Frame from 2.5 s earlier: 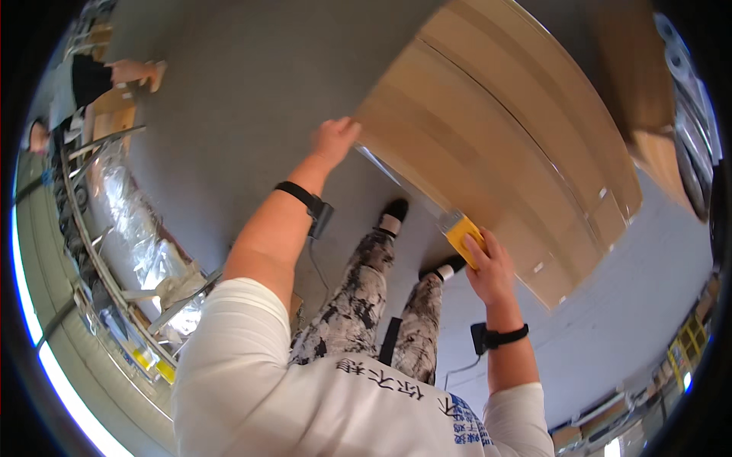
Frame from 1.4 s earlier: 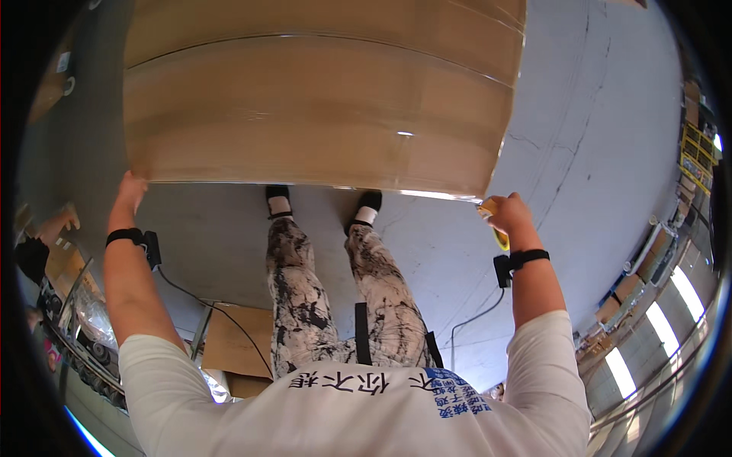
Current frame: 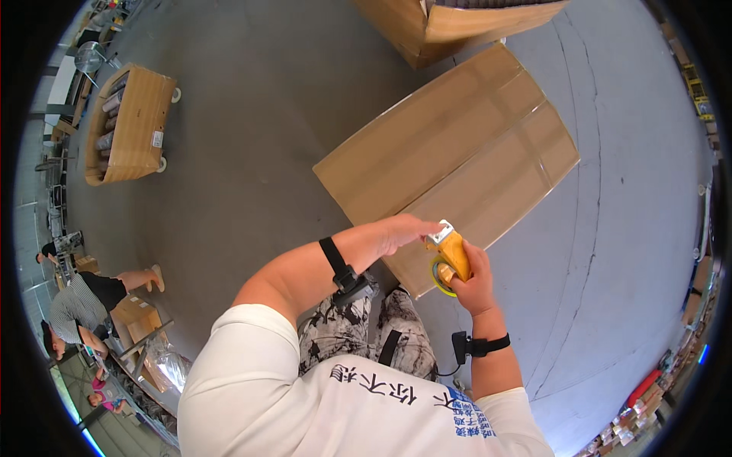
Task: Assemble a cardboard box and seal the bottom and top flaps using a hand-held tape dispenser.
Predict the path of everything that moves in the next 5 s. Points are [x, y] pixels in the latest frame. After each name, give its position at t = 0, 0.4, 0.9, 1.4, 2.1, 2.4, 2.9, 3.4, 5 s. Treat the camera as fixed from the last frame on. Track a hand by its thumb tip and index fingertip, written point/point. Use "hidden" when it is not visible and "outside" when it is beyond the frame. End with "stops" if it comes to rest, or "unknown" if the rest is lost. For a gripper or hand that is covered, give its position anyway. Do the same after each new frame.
yellow hand-held tape dispenser: [450, 257] [438, 223] [509, 325] [484, 275] [446, 260] [440, 249] [426, 234] [455, 265] [443, 298]
left hand: [442, 225]/[438, 233] [422, 199]/[416, 205] [375, 133]/[368, 138] [303, 164]/[295, 154] [416, 218]/[406, 229] [433, 218]/[432, 233] [411, 215]/[411, 223] [353, 156]/[346, 160] [356, 176]/[352, 150]
right hand: [457, 273]/[465, 243] [447, 251]/[448, 221] [511, 342]/[511, 323] [480, 280]/[484, 275] [454, 272]/[459, 246] [446, 269]/[453, 240] [439, 258]/[438, 230] [461, 287]/[459, 264] [453, 291]/[454, 289]

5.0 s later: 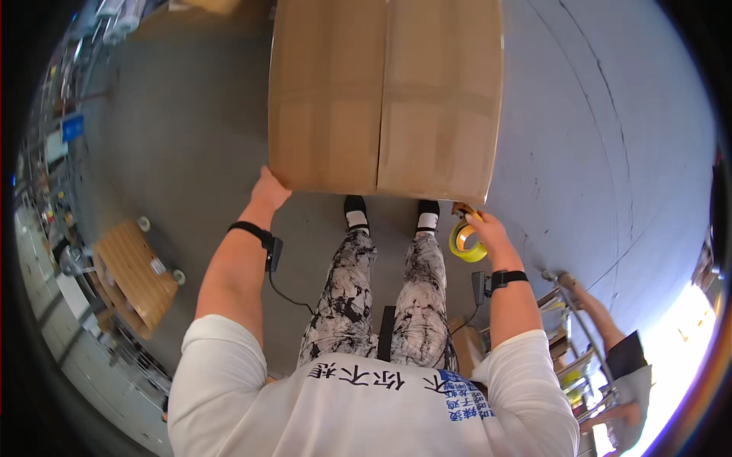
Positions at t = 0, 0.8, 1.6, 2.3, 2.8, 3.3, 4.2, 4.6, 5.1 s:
large taped cardboard box: [385, 91] [385, 91] [385, 91] [422, 66] [428, 80] [431, 95] [444, 69] [455, 74] [461, 148]
yellow hand-held tape dispenser: [467, 234] [483, 262] [452, 251] [474, 219] [412, 233] [286, 217] [411, 245] [434, 243] [387, 259]
left hand: [286, 186]/[265, 166] [493, 238]/[476, 240] [473, 157]/[468, 148] [362, 203]/[391, 171] [370, 200]/[396, 172] [398, 202]/[423, 174] [383, 207]/[411, 177] outside [315, 141]/[300, 122]
right hand: [471, 221]/[475, 214] [479, 282]/[503, 258] [450, 269]/[469, 240] [471, 231]/[488, 217] [409, 245]/[439, 232] [280, 232]/[311, 216] [410, 259]/[420, 249] [431, 253]/[445, 249] [379, 265]/[400, 267]

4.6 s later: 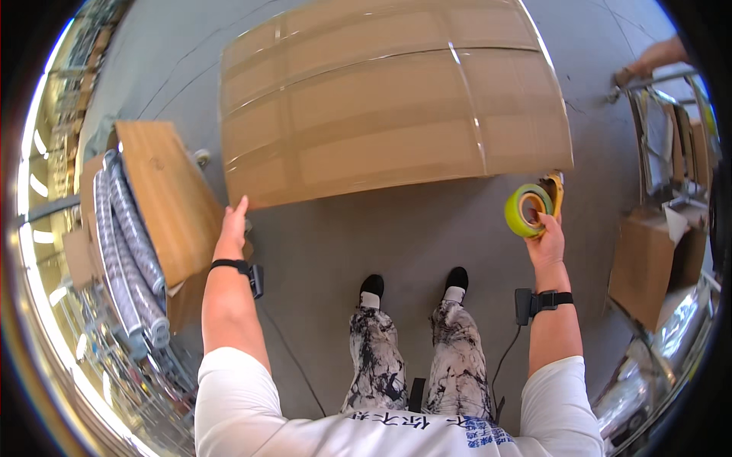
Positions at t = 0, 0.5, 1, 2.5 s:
large taped cardboard box: [391, 97] [447, 122] [521, 168] [556, 257]
yellow hand-held tape dispenser: [535, 206] [523, 262] [492, 339] [424, 314]
left hand: [242, 194]/[235, 201] [361, 252]/[346, 253] [544, 316]/[531, 325] [501, 323]/[535, 315]
right hand: [542, 215]/[548, 198] [522, 275]/[540, 255] [487, 355]/[508, 335] [413, 321]/[431, 319]

